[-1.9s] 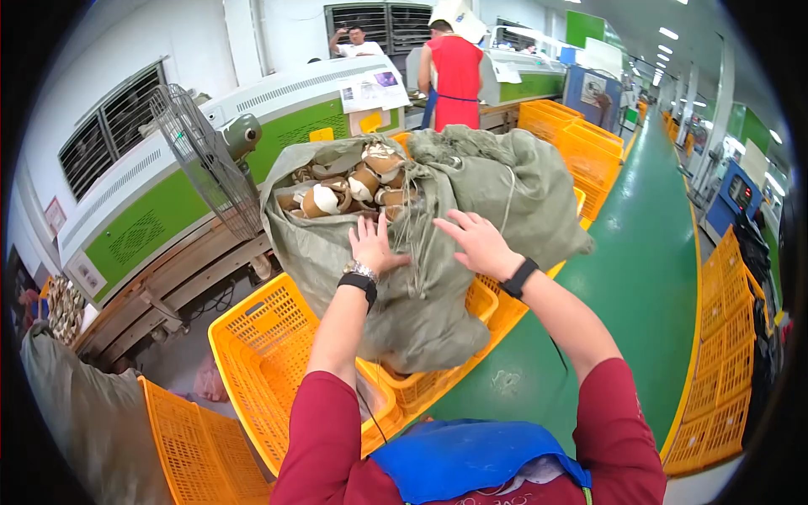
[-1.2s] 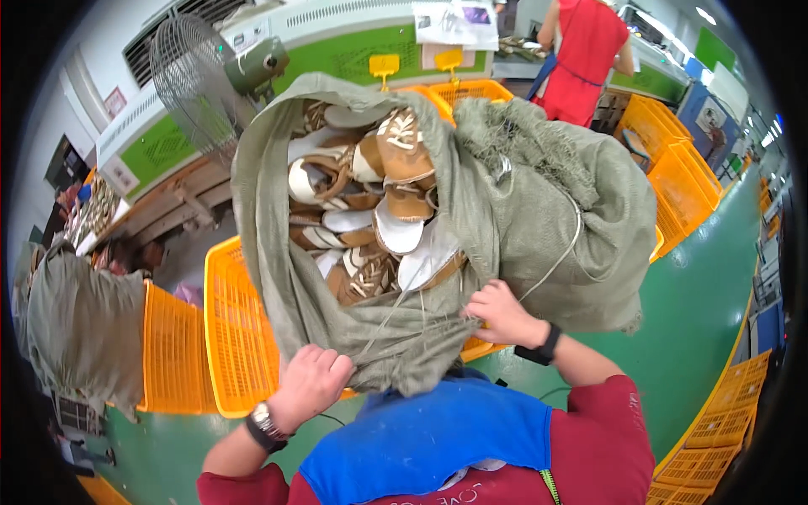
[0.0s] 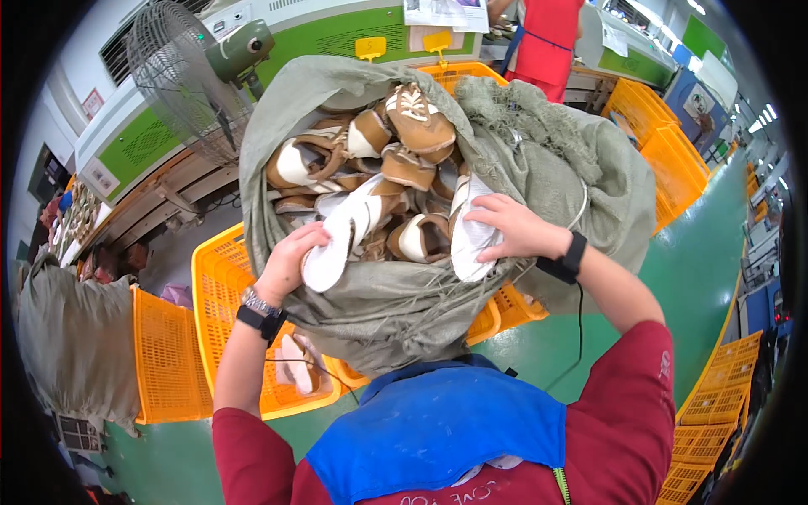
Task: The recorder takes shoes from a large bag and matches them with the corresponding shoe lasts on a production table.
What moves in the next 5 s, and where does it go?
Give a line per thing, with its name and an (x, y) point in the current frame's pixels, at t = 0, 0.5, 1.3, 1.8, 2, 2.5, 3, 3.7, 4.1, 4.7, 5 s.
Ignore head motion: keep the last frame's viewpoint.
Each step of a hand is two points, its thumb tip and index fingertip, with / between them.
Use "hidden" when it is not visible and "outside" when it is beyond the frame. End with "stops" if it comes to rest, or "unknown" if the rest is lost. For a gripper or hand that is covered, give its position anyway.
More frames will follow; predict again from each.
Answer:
large green woven sack: (372, 227) (372, 227) (379, 234) (398, 232) (379, 211) stops
bunch of brown shoe uppers: (347, 234) (371, 227) (401, 200) (327, 174) (316, 225) (343, 257) (339, 258) (295, 268) (293, 281) (294, 238) (318, 231)
brown and white shoe upper: (419, 120) (419, 120) (419, 120) (419, 120) (419, 120) (412, 70) (389, 156) (391, 174) (371, 180) (291, 146) (302, 153)
left hand: (322, 256)/(326, 244) (378, 229)/(414, 201) (367, 215)/(376, 205) (252, 127)/(282, 114) (271, 171)/(294, 165) (324, 225)/(299, 197) (316, 227)/(294, 204) (238, 212)/(274, 190) (226, 233)/(249, 193) (239, 193)/(264, 184) (273, 188)/(297, 182)
right hand: (482, 253)/(469, 219) (511, 236)/(491, 224) (544, 248)/(536, 252) (526, 337)/(523, 330) (502, 236)/(484, 219) (443, 49)/(438, 22) (422, 64)/(403, 61) (474, 157)/(443, 159) (406, 166)/(403, 175) (304, 233)/(301, 225) (441, 156)/(434, 144)

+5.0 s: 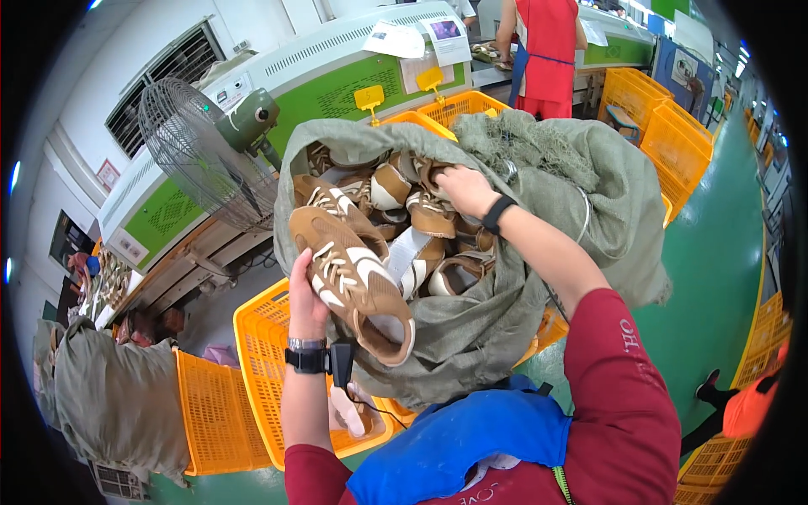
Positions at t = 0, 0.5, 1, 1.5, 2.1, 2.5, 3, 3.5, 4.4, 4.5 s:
bunch of brown shoe uppers: (351, 284) (349, 288) (360, 308) (365, 305) (367, 306) (362, 323) (369, 338) (372, 347) (381, 359) (383, 359)
brown and white shoe upper: (432, 177) (418, 203) (366, 313) (368, 308) (369, 311) (357, 327) (358, 338) (359, 343) hidden hidden
brown and white shoe upper: hidden hidden hidden (452, 193) (479, 178) (437, 216) (436, 236) stops
brown and white shoe upper: hidden hidden hidden hidden hidden hidden (439, 173) (417, 162) (371, 357) (372, 357)
left hand: (304, 250)/(325, 242) (298, 255)/(304, 243) (325, 294)/(319, 276) (331, 291)/(328, 272) (331, 293)/(328, 272) (314, 307)/(334, 292) (324, 324)/(339, 309) (321, 337)/(339, 330) (312, 320)/(338, 300) (323, 328)/(338, 299)
right hand: (452, 195)/(444, 185) (479, 302)/(474, 284) (430, 290)/(427, 301) (463, 225)/(454, 207) (557, 181)/(533, 173) (515, 233)/(493, 215) (467, 157)/(462, 142) (434, 174)/(439, 160) (319, 299)/(297, 276) (315, 302)/(293, 279)

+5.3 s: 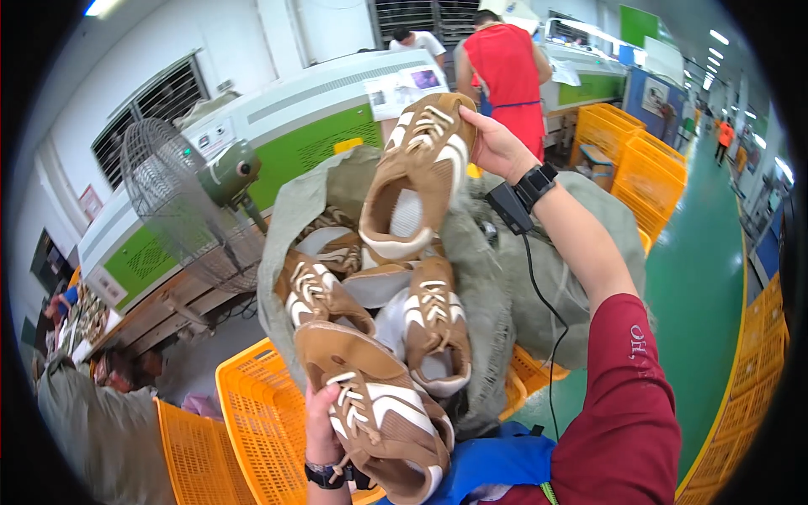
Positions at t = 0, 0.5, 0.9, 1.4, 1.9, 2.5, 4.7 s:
bunch of brown shoe uppers: (381, 410) (353, 407) (384, 427) (369, 412) (363, 409) (369, 418) (348, 434)
brown and white shoe upper: (372, 410) (370, 414) (367, 417) (364, 420) (360, 420) (362, 423) hidden
brown and white shoe upper: (419, 174) (421, 408) (391, 429) (404, 324) (399, 331) stops
brown and white shoe upper: hidden hidden (338, 251) (338, 251) (341, 263) (382, 212) (388, 254)
left hand: (334, 387)/(334, 362) (342, 372)/(340, 347) (284, 412)/(321, 384) (318, 401)/(311, 375) (319, 406)/(310, 380) (314, 402)/(312, 379) (286, 385)/(310, 362)
right hand: (460, 108)/(439, 111) (391, 308)/(386, 289) (332, 373)/(335, 353) (374, 280)/(400, 272) (347, 256)/(350, 251) (398, 170)/(397, 168) (324, 358)/(312, 310)

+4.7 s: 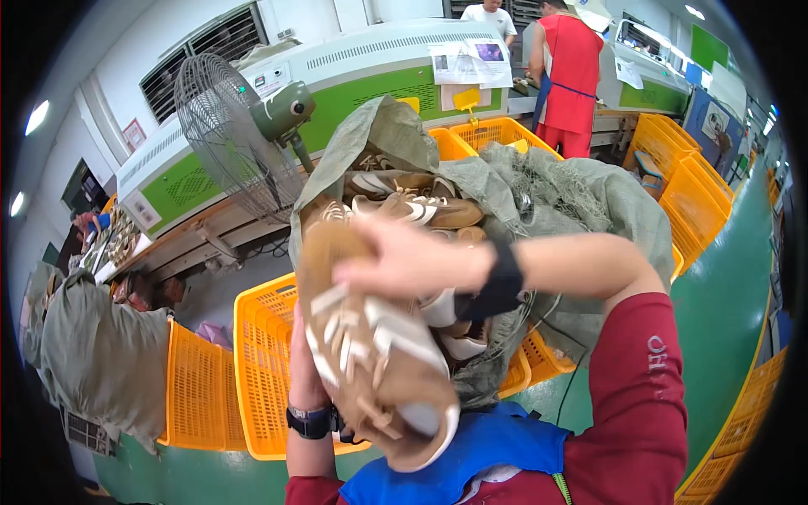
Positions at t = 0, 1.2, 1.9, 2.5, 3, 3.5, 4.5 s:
bunch of brown shoe uppers: (347, 372) (367, 350) (360, 338) (379, 388) (366, 363) (367, 352) (316, 386)
brown and white shoe upper: (372, 343) (367, 356) (356, 339) hidden hidden hidden hidden
brown and white shoe upper: hidden (448, 147) (421, 256) (359, 390) (342, 373) (340, 362) hidden
brown and white shoe upper: hidden hidden hidden hidden (450, 180) (452, 148) (315, 292)
left hand: (299, 312)/(328, 294) (314, 326)/(328, 318) (320, 301)/(342, 294) (303, 343)/(326, 324) (305, 340)/(315, 341) (307, 325)/(321, 331) (265, 345)/(284, 348)
right hand: (341, 279)/(339, 236) (415, 124)/(409, 116) (438, 124)/(417, 124) (308, 329)/(316, 290) (458, 176)/(462, 174) (460, 118)/(458, 115) (342, 320)/(305, 280)

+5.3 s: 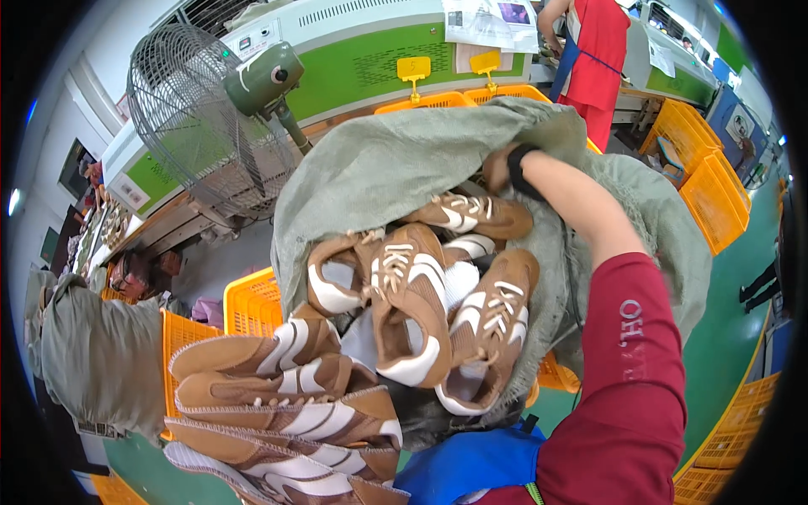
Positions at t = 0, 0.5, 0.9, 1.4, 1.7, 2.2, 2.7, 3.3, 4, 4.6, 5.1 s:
bunch of brown shoe uppers: (290, 417) (285, 483) outside outside outside outside outside (121, 502) (87, 457) (67, 412) (54, 378)
brown and white shoe upper: (259, 351) (235, 436) (269, 481) hidden hidden hidden hidden hidden hidden hidden hidden
brown and white shoe upper: hidden (506, 149) (613, 151) outside outside outside outside (110, 494) (85, 452) hidden hidden
left hand: (248, 344)/(266, 343) (253, 382)/(272, 378) (270, 416)/(291, 409) outside outside outside unknown
right hand: (503, 193)/(493, 178) (512, 111)/(507, 107) (644, 156)/(640, 124) outside outside outside outside unknown

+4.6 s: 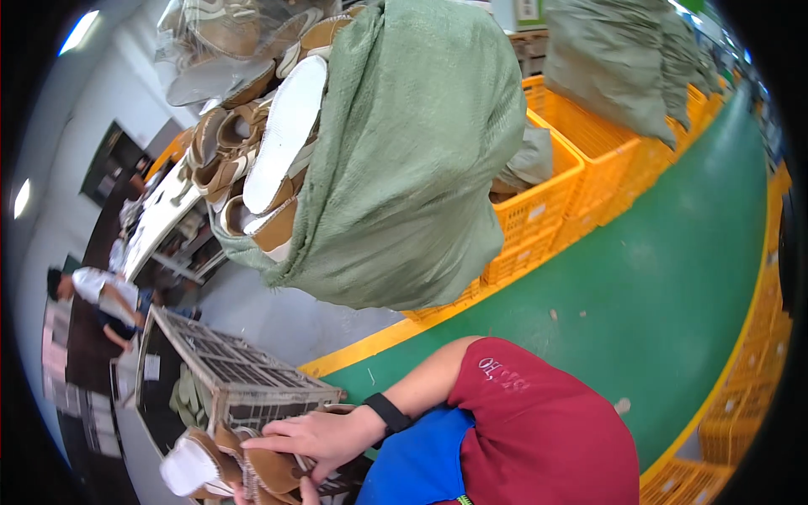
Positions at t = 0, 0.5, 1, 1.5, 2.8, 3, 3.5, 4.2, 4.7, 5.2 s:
bunch of brown shoe uppers: (252, 467) (130, 323) (131, 239) (148, 204) (223, 115) (220, 115) (240, 144) stops
green shoe last: hidden hidden hidden hidden (234, 126) (234, 126) (234, 126) (234, 126) (238, 116) (298, 78)
green shoe last: hidden hidden hidden hidden (223, 146) (223, 146) (223, 146) (223, 146) (220, 149) (254, 102)
left hand: (304, 472)/(237, 484) (167, 333)/(126, 323) (161, 236)/(141, 228) (163, 210)/(150, 204) (220, 121)/(219, 111) (229, 104)/(231, 103) (244, 136)/(239, 139) (226, 149)/(219, 147) (214, 149)/(213, 151) (249, 100)/(249, 100)
right hand: (322, 479)/(245, 439) (170, 338)/(147, 302) (165, 255)/(156, 241) (186, 217)/(182, 204) (225, 131)/(240, 109) (227, 115)/(235, 105) (250, 127)/(254, 131) (240, 124)/(241, 121) (241, 111)/(242, 114) (298, 74)/(307, 73)

